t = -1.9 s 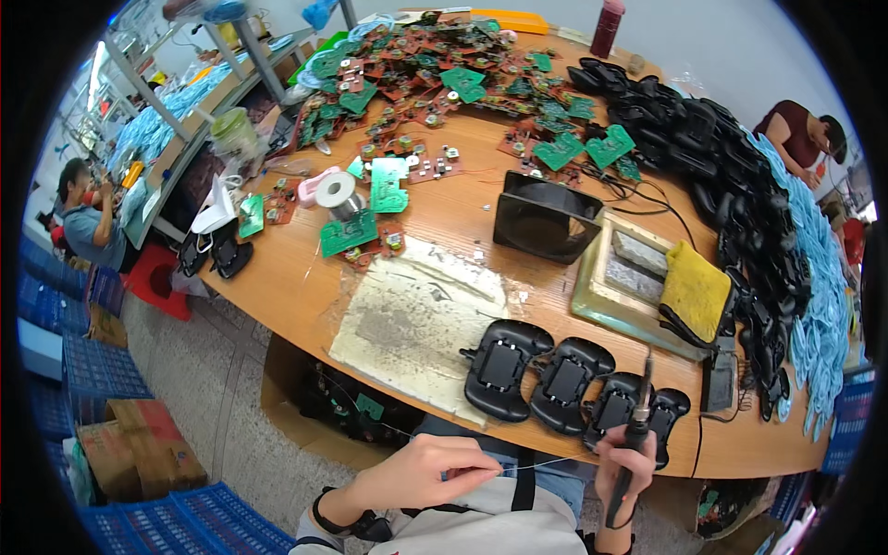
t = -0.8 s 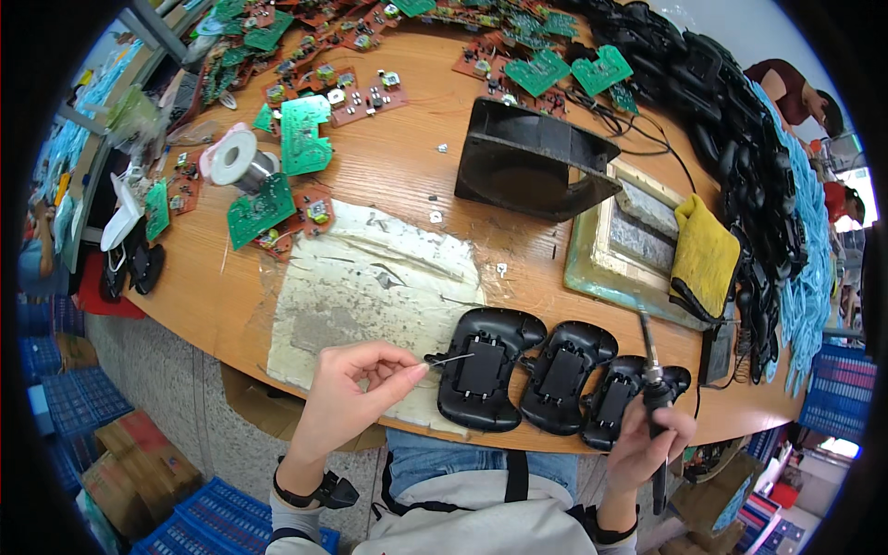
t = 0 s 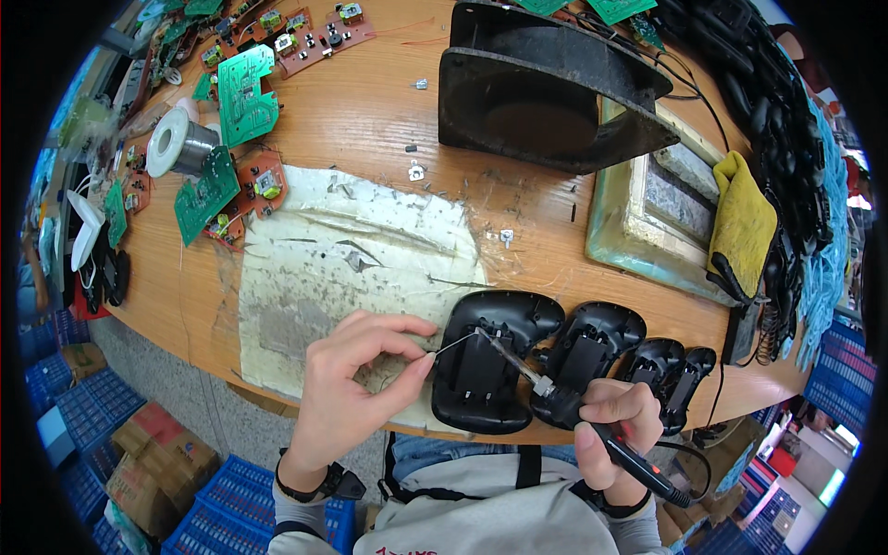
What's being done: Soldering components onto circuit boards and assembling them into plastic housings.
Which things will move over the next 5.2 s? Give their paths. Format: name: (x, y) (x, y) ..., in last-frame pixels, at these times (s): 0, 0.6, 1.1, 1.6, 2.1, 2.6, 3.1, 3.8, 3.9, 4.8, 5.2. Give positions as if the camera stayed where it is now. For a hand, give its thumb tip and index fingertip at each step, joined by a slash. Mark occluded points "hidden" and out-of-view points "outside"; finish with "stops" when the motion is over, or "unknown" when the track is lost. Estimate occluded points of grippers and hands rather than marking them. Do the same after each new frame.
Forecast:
soldering iron: (572, 411) (568, 414) (589, 462) (567, 463) (561, 461) (590, 470) (647, 418) (645, 403) (646, 402) (628, 455) (625, 456)
strand of solder wire: (451, 344) (452, 340) (464, 408) (462, 404) (463, 404) (461, 410) (568, 342) (569, 338) (570, 337) (561, 398) (560, 397)
left hand: (421, 364)/(418, 358) (422, 359)/(419, 355) (431, 424)/(430, 420) (434, 420)/(433, 414) (434, 420)/(433, 414) (423, 427)/(422, 421) (534, 356)/(538, 353) (539, 349)/(546, 342) (540, 348)/(546, 341) (531, 410)/(538, 405) (530, 409)/(537, 404)
right hand: (571, 425)/(592, 411) (562, 430)/(584, 415) (587, 483)/(603, 467) (566, 478)/(580, 470) (563, 479)/(574, 469) (591, 489)/(604, 476) (649, 438)/(663, 423) (649, 420)/(660, 406) (650, 418)/(661, 404) (630, 472)/(643, 459) (626, 471)/(638, 460)

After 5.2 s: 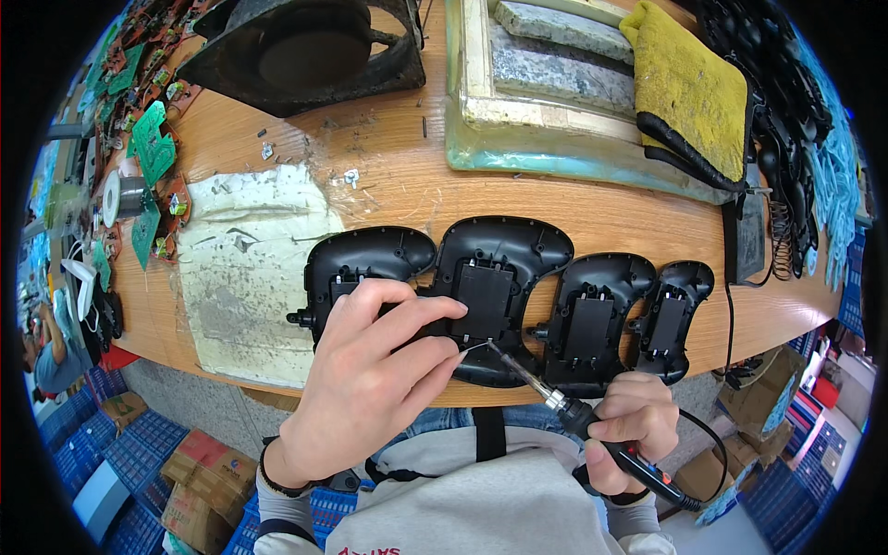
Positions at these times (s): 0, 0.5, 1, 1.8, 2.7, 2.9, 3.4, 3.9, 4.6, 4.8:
soldering iron: (583, 420) (657, 420) (664, 383) (658, 377) (654, 427) (650, 426) (640, 433) (711, 404) (712, 369) (712, 368)
strand of solder wire: (475, 347) (505, 338) (574, 304) (574, 298) (578, 363) (579, 362) (579, 362) (652, 359) (662, 295) (660, 295)
left hand: (441, 365)/(439, 357) (467, 359)/(462, 348) (541, 320)/(546, 312) (545, 320)/(550, 309) (553, 377)/(555, 368) (555, 376)/(555, 368) (556, 375)/(556, 367) (622, 365)/(627, 359) (644, 302)/(645, 295) (642, 302)/(643, 295)
right hand: (587, 441)/(602, 426) (660, 449)/(682, 422) (666, 404)/(678, 390) (659, 402)/(676, 383) (656, 448)/(669, 432) (652, 448)/(665, 433) (641, 451)/(655, 444) (717, 432)/(727, 410) (723, 386)/(724, 379) (723, 386)/(724, 379)

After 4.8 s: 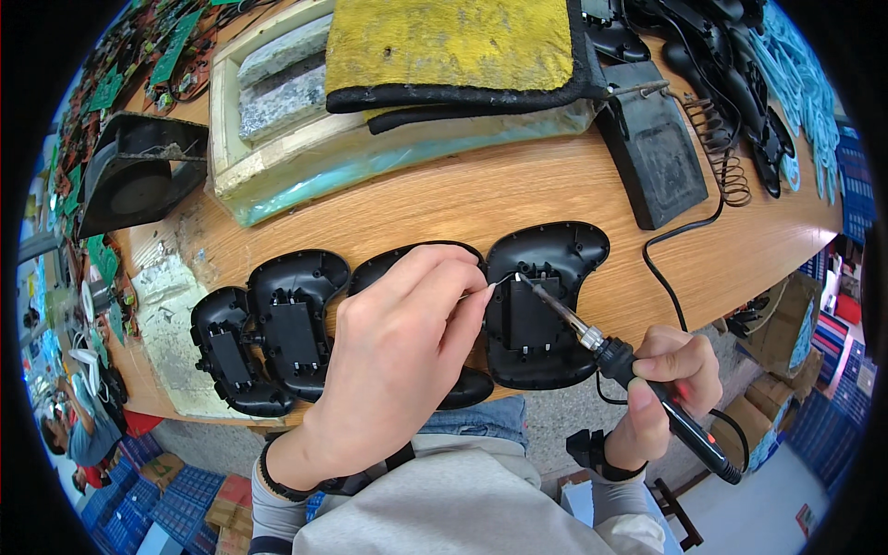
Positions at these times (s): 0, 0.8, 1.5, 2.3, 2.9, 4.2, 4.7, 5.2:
soldering iron: (617, 361) (622, 368) (618, 361) (626, 425) (618, 426) (699, 359) (693, 353) (663, 384)
strand of solder wire: (504, 280) (506, 278) (508, 280) (548, 360) (550, 359) (54, 255) hidden hidden
left hand: (477, 296)/(473, 288) (477, 296)/(476, 286) (483, 295)/(477, 285) (508, 365)/(512, 358) (510, 365)/(512, 356) (52, 265)/(60, 266) (64, 236)/(55, 232) (144, 325)/(117, 305)
right hand: (632, 388)/(647, 372) (631, 395)/(651, 375) (632, 386)/(649, 370) (632, 451)/(651, 431) (621, 451)/(638, 432) (721, 389)/(704, 388) (708, 413)/(704, 402) (684, 427)/(687, 408)

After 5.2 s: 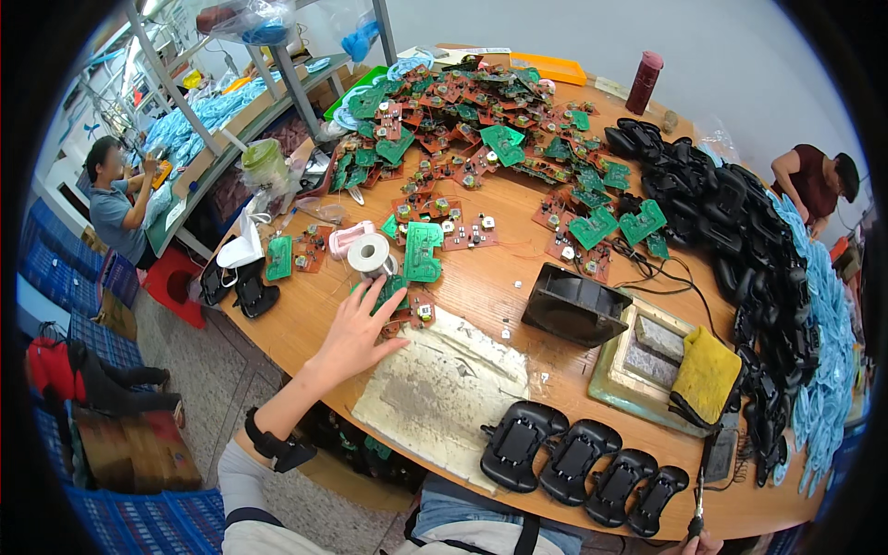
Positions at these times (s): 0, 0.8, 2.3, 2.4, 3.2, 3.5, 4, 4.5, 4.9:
soldering iron: (695, 524) (689, 528) (675, 528) (664, 527) (535, 497) (550, 507) (616, 478) (588, 490) (574, 486)
green and brown circuit board: (390, 293) (407, 323) (421, 371) stops
brown circuit board with joysticks: (412, 315) (429, 324) (453, 376) stops
green and brown circuit board: (422, 251) (422, 251) (373, 341) (338, 347) (440, 432) (459, 415) stops
left hand: (401, 335)/(399, 296) (386, 352)/(399, 333) (380, 356)/(363, 324) (321, 358)/(328, 329) (438, 456)/(440, 427) (478, 424)/(482, 413) (500, 422)/(501, 415) (496, 449)/(500, 441) (498, 451)/(504, 441)
right hand: (701, 537)/(699, 538) (692, 539)/(693, 541) (684, 535)/(689, 534) (669, 542)/(677, 533) (523, 519)/(510, 502) (530, 527)/(526, 515) (622, 491)/(635, 480) (590, 501)/(613, 483) (573, 502)/(592, 485)

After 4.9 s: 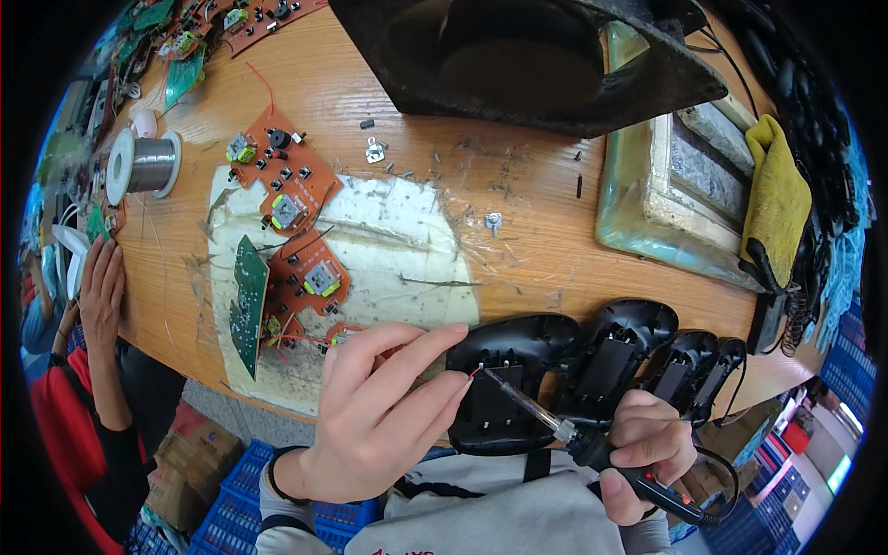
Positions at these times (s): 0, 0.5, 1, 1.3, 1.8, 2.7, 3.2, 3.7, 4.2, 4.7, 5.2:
soldering iron: (592, 451) (583, 441) (556, 464) (609, 486) (629, 476) (647, 471) (647, 464) (638, 483) (601, 483) (586, 473) (577, 483)
left hand: (444, 388)/(446, 378) (446, 392)/(444, 377) (444, 391)/(447, 378) (444, 391)/(447, 378) (436, 399)/(442, 376) (369, 435)/(354, 434) (432, 419)/(437, 407) (436, 452)/(434, 445) (474, 438)/(479, 428) (475, 436)/(480, 427) (475, 442)/(477, 435)
right hand: (592, 484)/(626, 455) (586, 477)/(616, 450) (555, 492)/(576, 488) (614, 516)/(635, 497) (625, 507)/(655, 488) (655, 495)/(674, 473) (666, 484)/(675, 476) (645, 511)/(667, 482) (605, 499)/(624, 487) (594, 490)/(607, 481) (582, 495)/(596, 498)

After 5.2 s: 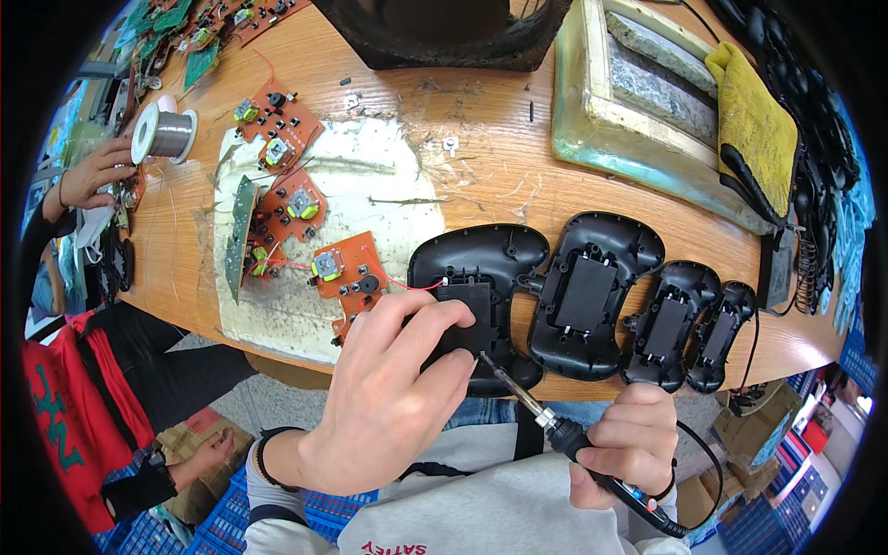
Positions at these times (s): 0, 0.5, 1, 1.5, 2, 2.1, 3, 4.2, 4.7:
soldering iron: (568, 438) (602, 459) (654, 434) (665, 414) (683, 420) (682, 415) (682, 409) hidden hidden
green and brown circuit board: (240, 236) (240, 236) (240, 236) (235, 238) (222, 262) (243, 294) (440, 321) (471, 304) (471, 304)
left hand: (450, 381)/(449, 369) (450, 377)/(451, 368) (451, 375)/(459, 364) (257, 283)/(215, 235) (167, 284)/(179, 272) (174, 289)/(196, 277) (445, 328)/(456, 295) (135, 342)/(128, 354) (174, 325)/(143, 311)
right hand: (575, 455)/(590, 455) (595, 477)/(616, 473) (650, 460)/(680, 444) (673, 446)/(692, 430) (690, 446)/(704, 437) (692, 443)/(706, 432) (687, 436)/(705, 420) (746, 382)/(739, 372) (738, 390)/(741, 383)

